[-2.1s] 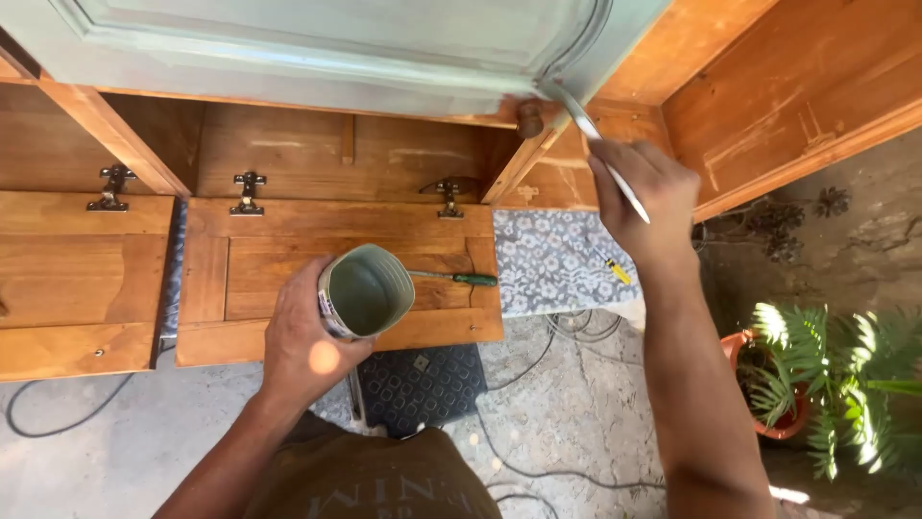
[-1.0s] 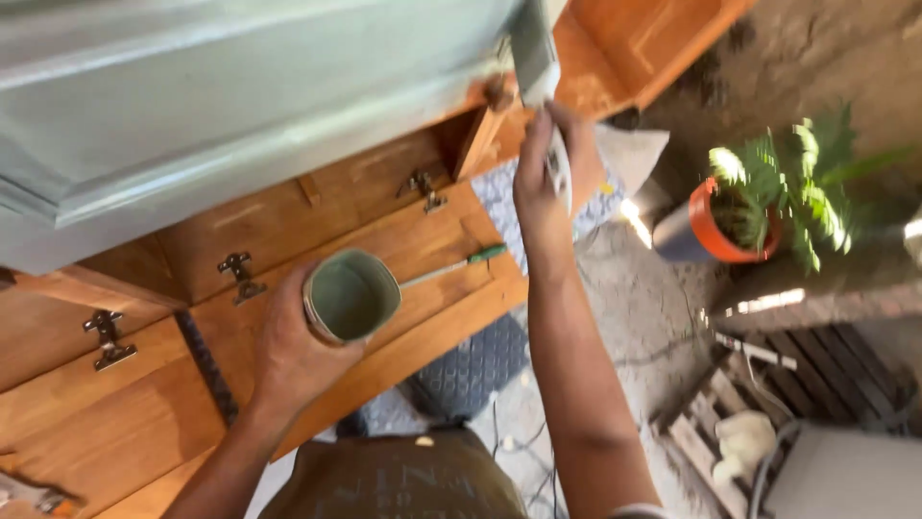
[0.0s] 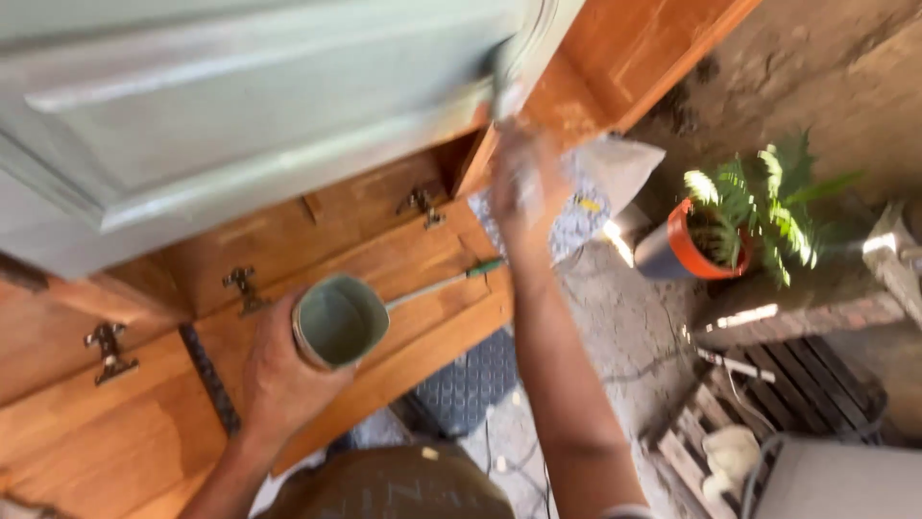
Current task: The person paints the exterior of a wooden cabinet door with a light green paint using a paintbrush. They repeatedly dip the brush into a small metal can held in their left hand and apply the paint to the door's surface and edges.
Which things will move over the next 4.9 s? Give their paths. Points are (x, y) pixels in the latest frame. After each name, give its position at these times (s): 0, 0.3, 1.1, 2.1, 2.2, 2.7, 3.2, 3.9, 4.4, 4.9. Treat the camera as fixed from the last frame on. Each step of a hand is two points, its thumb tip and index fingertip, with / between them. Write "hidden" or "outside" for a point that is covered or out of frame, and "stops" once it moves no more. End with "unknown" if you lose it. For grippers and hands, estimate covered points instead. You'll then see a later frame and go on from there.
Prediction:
small metal paint can: (340, 323) (361, 329) (411, 311) (395, 306) (388, 311) (326, 351) (331, 364) (314, 377) (318, 369) (331, 358)
white-handled paintbrush: (513, 127) (547, 102) (567, 96) (585, 78) (630, 99) (587, 94) (515, 102) (526, 114) (552, 100) (546, 116)
left hand: (356, 355)/(305, 290) (379, 361)/(334, 298) (430, 346)/(381, 281) (407, 342)/(360, 276) (403, 346)/(359, 277) (345, 388)/(292, 314) (347, 401)/(297, 329) (337, 417)/(282, 339) (342, 407)/(287, 335) (353, 396)/(299, 322)
right hand: (511, 145)/(509, 138) (549, 129)/(540, 128) (564, 117)/(559, 108) (582, 93)/(576, 90) (647, 114)/(651, 115) (596, 116)/(599, 129) (517, 125)/(527, 128) (554, 130)/(539, 149) (524, 100)/(519, 130) (528, 132)/(529, 153)

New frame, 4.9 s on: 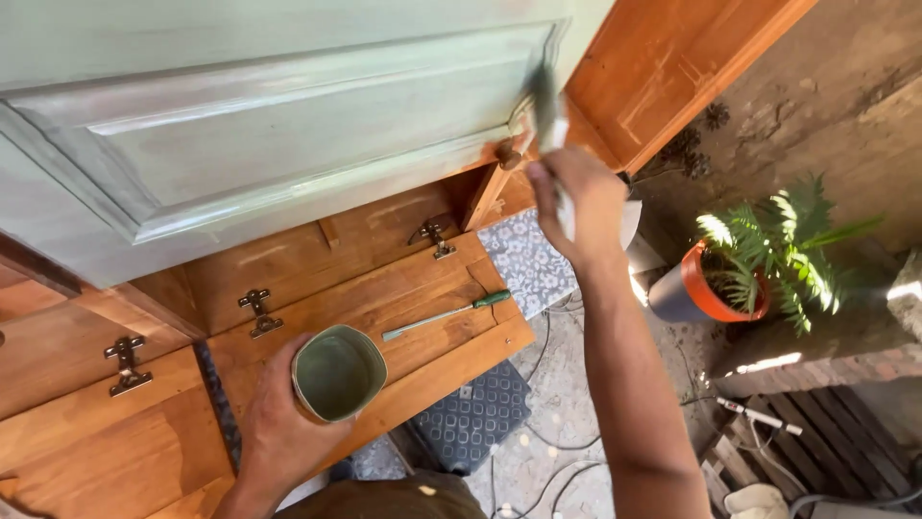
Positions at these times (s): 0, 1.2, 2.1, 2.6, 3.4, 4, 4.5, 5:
small metal paint can: (339, 375) (341, 390) (355, 377) (375, 367) (395, 375) (355, 392) (235, 466) outside
white-handled paintbrush: (555, 148) (518, 173) (565, 148) (594, 154) (503, 202) (483, 209) (193, 310) (359, 250)
left hand: (357, 414)/(310, 338) (362, 435)/(315, 351) (375, 420)/(330, 347) (398, 408)/(347, 335) (419, 409)/(366, 343) (376, 430)/(314, 370) (272, 505)/(185, 436) outside/(74, 504)
right hand: (537, 162)/(538, 182) (503, 177)/(504, 195) (556, 146)/(546, 145) (601, 150)/(593, 171) (513, 216)/(504, 230) (477, 207)/(473, 219) (173, 356)/(207, 351) (353, 257)/(350, 269)

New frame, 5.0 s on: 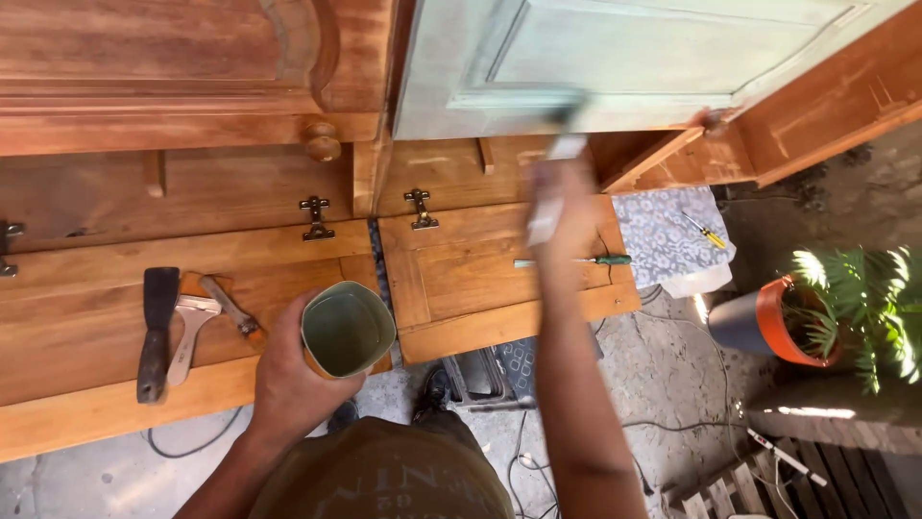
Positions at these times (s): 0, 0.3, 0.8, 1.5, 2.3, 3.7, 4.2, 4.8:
small metal paint can: (347, 330) (346, 331) (334, 340) (315, 341) (325, 330) (461, 287) (511, 289) (596, 270)
white-handled paintbrush: (559, 166) (516, 201) (540, 202) (433, 197) (655, 164) (612, 212) (704, 237) (797, 410)
left hand: (364, 375)/(320, 294) (366, 375)/(318, 293) (359, 378)/(308, 301) (339, 386)/(287, 303) (365, 370)/(300, 293) (493, 322)/(439, 257) (536, 322)/(493, 252) (586, 299)/(585, 236)
right hand: (551, 171)/(543, 181) (502, 221)/(503, 224) (515, 216)/(526, 234) (405, 216)/(409, 217) (626, 168)/(618, 181) (613, 224)/(599, 222) (684, 248)/(684, 239) (827, 421)/(820, 409)

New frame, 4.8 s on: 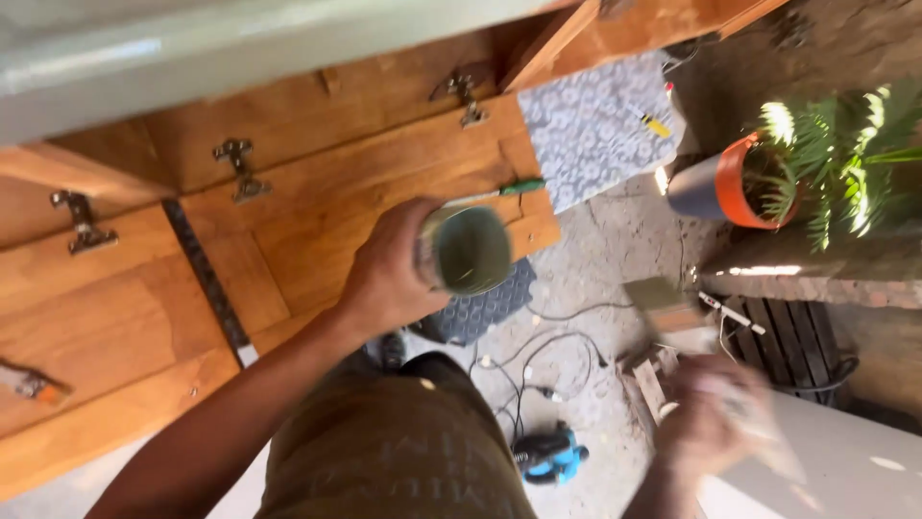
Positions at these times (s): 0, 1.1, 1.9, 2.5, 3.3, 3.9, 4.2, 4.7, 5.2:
small metal paint can: (464, 251) (629, 222) (589, 178) (509, 222) (483, 234) (439, 263) (430, 267) (413, 253) (380, 247)
white-handled paintbrush: (709, 372) (748, 221) (773, 214) (744, 16) (840, 29) (606, 86) (666, 84) (646, 101) (611, 112)
left hand: (456, 287)/(442, 206) (606, 258)/(600, 190) (565, 224)/(558, 142) (524, 269)/(476, 197) (511, 272)/(449, 208) (473, 303)/(405, 240) (466, 306)/(391, 247) (447, 280)/(381, 233) (414, 271)/(345, 233)
right hand: (740, 380)/(732, 375) (727, 229)/(720, 225) (769, 226)/(760, 215) (748, 15)/(737, 12) (844, 50)/(819, 38) (611, 84)/(600, 93) (668, 93)/(665, 103) (657, 96)/(652, 101) (602, 147)/(592, 137)

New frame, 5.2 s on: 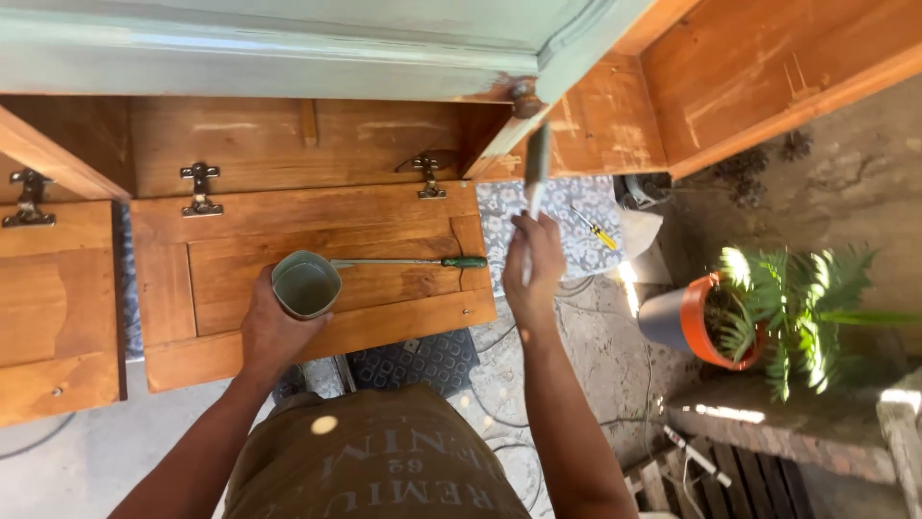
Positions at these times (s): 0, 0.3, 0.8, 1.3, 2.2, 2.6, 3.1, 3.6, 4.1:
small metal paint can: (305, 285) (284, 290) (238, 299) (218, 305) (211, 301) (221, 297) (225, 292) (261, 284) (277, 280)
white-handled paintbrush: (533, 199) (449, 179) (416, 183) (477, 184) (640, 112) (610, 134) (553, 201) (575, 168) (628, 164)
left hand: (332, 316)/(275, 265) (311, 324)/(255, 265) (264, 339)/(214, 273) (250, 345)/(202, 276) (240, 339)/(193, 276) (249, 338)/(198, 271) (254, 337)/(205, 269) (288, 320)/(233, 265) (315, 309)/(246, 262)
right hand: (524, 229)/(515, 218) (437, 209)/(436, 195) (406, 221)/(392, 202) (452, 219)/(441, 200) (669, 100)/(656, 108) (618, 132)/(609, 134) (532, 219)/(537, 209) (602, 186)/(590, 185) (651, 174)/(639, 172)

